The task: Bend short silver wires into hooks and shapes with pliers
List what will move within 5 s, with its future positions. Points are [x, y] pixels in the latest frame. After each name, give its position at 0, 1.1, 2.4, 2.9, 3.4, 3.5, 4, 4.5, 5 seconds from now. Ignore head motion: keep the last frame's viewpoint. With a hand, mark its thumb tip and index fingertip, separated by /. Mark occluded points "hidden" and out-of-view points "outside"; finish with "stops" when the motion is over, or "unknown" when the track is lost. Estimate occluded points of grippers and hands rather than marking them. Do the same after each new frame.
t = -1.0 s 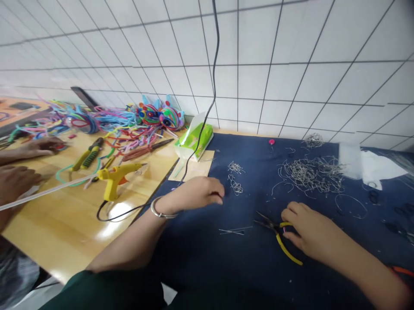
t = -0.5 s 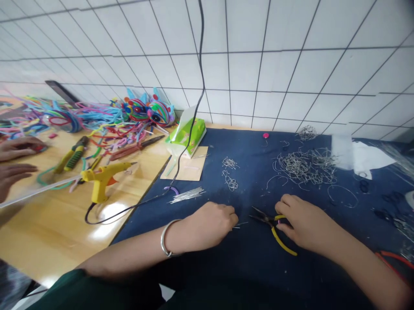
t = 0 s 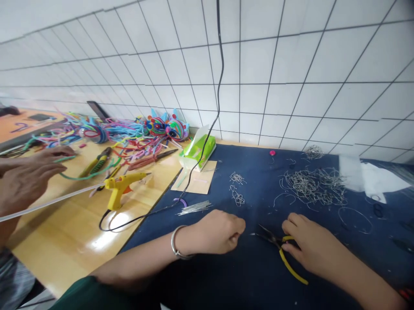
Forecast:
yellow-handled pliers: [282, 248] [282, 248] [282, 247] [280, 252] [279, 247] [278, 244] [287, 233] [269, 285] [249, 281]
left hand: [234, 234]/[236, 236] [241, 212]/[243, 215] [216, 188]/[214, 187] [236, 197]/[242, 194] [236, 195]/[239, 200] [235, 195]/[238, 199] [233, 198]/[243, 200] [237, 198]/[241, 202] [237, 197]/[238, 198]
right hand: [289, 242]/[291, 239] [290, 242]/[291, 239] [291, 244]/[291, 241] [294, 249]/[296, 251] [290, 242]/[295, 246] [290, 239]/[294, 243] [293, 226]/[283, 229] outside/[265, 278] [270, 302]/[258, 282]

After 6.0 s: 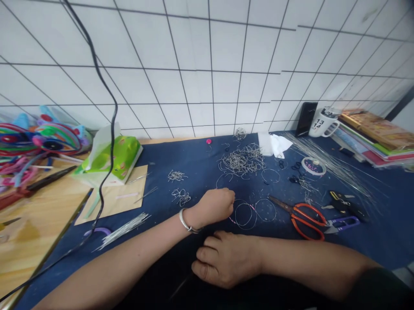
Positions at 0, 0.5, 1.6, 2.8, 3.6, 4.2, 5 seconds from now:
yellow-handled pliers: [193, 276] [199, 288] [212, 264] stops
silver wire hoop with pink beads: [241, 213] [244, 214] hidden [220, 216] [209, 211] stops
thin wire hoop with pink beads: [246, 216] [246, 216] hidden [220, 217] [210, 212] stops
plain thin wire hoop: [265, 210] [265, 210] hidden [268, 210] [241, 212] [252, 206] [274, 179]
left hand: [230, 201]/[229, 203] [237, 209]/[233, 203] unknown
right hand: [207, 273]/[201, 265] [210, 281]/[209, 268] [241, 224]/[242, 225] [266, 203]/[264, 203] [242, 202]/[242, 203] [252, 195]/[251, 197] [278, 175]/[277, 176]

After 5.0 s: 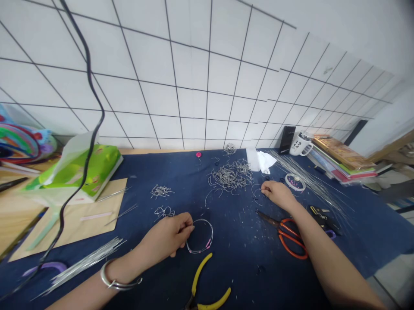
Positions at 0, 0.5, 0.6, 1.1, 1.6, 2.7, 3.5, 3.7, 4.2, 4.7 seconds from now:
yellow-handled pliers: [201, 294] [201, 294] [201, 294] [202, 293] [219, 255] [197, 220] [202, 212] [202, 207] [201, 206] [187, 204]
silver wire hoop with pink beads: [199, 236] [199, 239] [195, 241] [172, 251] [160, 253] [158, 258] [137, 287] [157, 236] [143, 205] [140, 206]
thin wire hoop with pink beads: [199, 236] [199, 237] [196, 239] [176, 249] [166, 251] [165, 258] [161, 252] stops
left hand: [194, 226]/[191, 232] [192, 229]/[190, 234] [189, 231]/[186, 236] [166, 239]/[165, 242] [157, 241]/[157, 241] [157, 241]/[156, 243] [144, 258]/[145, 261] [150, 225]/[150, 228] [131, 200]/[133, 202] [129, 198]/[132, 201]
right hand: [265, 191]/[264, 191] [265, 197]/[265, 197] [253, 213]/[252, 211] [207, 309]/[198, 270] [213, 260]/[213, 253] [191, 228]/[191, 217] [194, 219]/[195, 210] [196, 216]/[195, 207] [196, 211]/[197, 203] [181, 209]/[190, 203]

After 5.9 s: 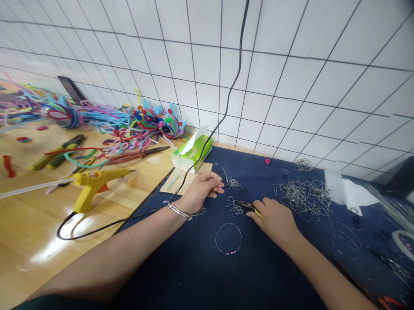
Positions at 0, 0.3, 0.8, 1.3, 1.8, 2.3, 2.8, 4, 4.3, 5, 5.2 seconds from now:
yellow-handled pliers: [254, 208] [258, 214] [262, 211] [258, 209] [254, 204] [257, 211] [267, 219] [275, 206] [268, 209] stops
silver wire hoop with pink beads: [221, 178] [224, 179] [231, 187] [229, 183] [229, 184] [230, 183] [231, 187] [237, 206] [245, 210] [256, 219] [250, 216]
left hand: [222, 179]/[221, 181] [223, 180]/[222, 183] [225, 183]/[223, 186] [223, 180]/[222, 183] [222, 180]/[222, 183] [223, 181]/[222, 183] [225, 183]/[223, 186] [233, 194]/[233, 197] [239, 201]/[237, 204] [249, 216]/[247, 218] [244, 208]/[242, 213]
right hand: [251, 212]/[257, 209] [254, 217]/[259, 211] [258, 214]/[265, 209] [254, 212]/[260, 208] [247, 206]/[256, 209] [253, 213]/[257, 219] [263, 221]/[269, 220] [272, 211]/[277, 208] [264, 212]/[265, 213] [264, 212]/[265, 217] [264, 213]/[264, 219]

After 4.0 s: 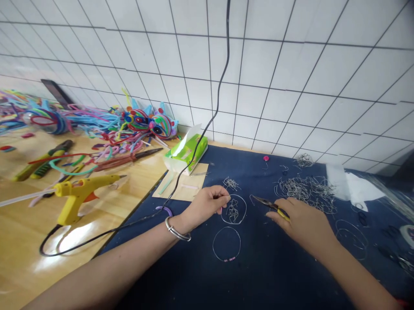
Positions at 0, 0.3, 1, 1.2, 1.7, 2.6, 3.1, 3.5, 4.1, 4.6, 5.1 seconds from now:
yellow-handled pliers: [275, 208] [267, 212] [267, 211] [266, 213] [267, 217] [257, 224] [262, 219] [259, 223] [265, 218] [280, 209] [284, 215]
silver wire hoop with pink beads: [234, 209] [242, 214] [255, 223] [248, 220] [231, 229] [228, 237] [227, 240] [237, 241] [255, 238] [266, 228] [268, 229]
small bent silver wire hook: [252, 200] [245, 199] [249, 193] [244, 196] [239, 211] [236, 225] [237, 212] [235, 207] [248, 198] [267, 186] [274, 188]
left hand: [229, 197]/[229, 200] [235, 205]/[233, 207] [246, 221]/[244, 223] [240, 212]/[239, 217] [239, 219]/[242, 227] [235, 233]/[235, 245] [235, 221]/[230, 227] [243, 220]/[241, 229] [248, 222]/[250, 228] [267, 249]/[268, 246] [275, 254]/[273, 246]
right hand: [271, 214]/[278, 209] [263, 216]/[264, 216] [263, 215]/[264, 221] [263, 217]/[264, 223] [265, 225]/[266, 215] [265, 228]/[265, 219] [260, 224]/[264, 216] [252, 227]/[254, 226] [259, 220]/[259, 227] [276, 213]/[271, 216] [280, 216]/[274, 219]

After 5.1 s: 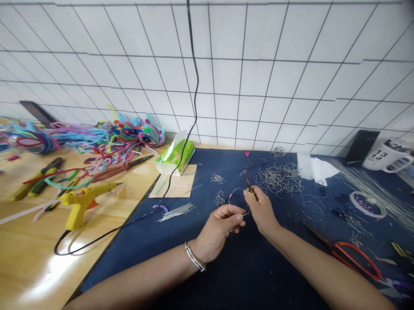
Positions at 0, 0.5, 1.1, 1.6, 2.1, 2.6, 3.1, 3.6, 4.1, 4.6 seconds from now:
yellow-handled pliers: [252, 191] [251, 186] [253, 188] [241, 198] [240, 199] [243, 195] [243, 192] [247, 186] [242, 191] [241, 196]
silver wire hoop with pink beads: [240, 202] [221, 185] [226, 208] [230, 216] [235, 216] [234, 212] [234, 204] [240, 201] [236, 206] [224, 210]
small bent silver wire hook: [244, 173] [243, 172] [238, 176] [224, 192] [225, 191] [229, 185] [232, 181] [241, 174] [234, 178] [229, 184]
left hand: [243, 216]/[244, 213] [220, 194]/[225, 199] [225, 204]/[228, 208] [225, 209]/[231, 209] [226, 206]/[230, 206] [226, 206]/[230, 202] [224, 200]/[226, 201] [231, 214]/[234, 211] [230, 211]/[229, 208] [220, 202]/[224, 201]
right hand: [248, 192]/[246, 196] [248, 189]/[247, 193] [247, 190]/[247, 192] [238, 202]/[240, 204] [236, 203]/[237, 206] [240, 199]/[241, 203] [241, 196]/[241, 200] [244, 191]/[244, 193] [239, 196]/[239, 198] [237, 201]/[237, 203]

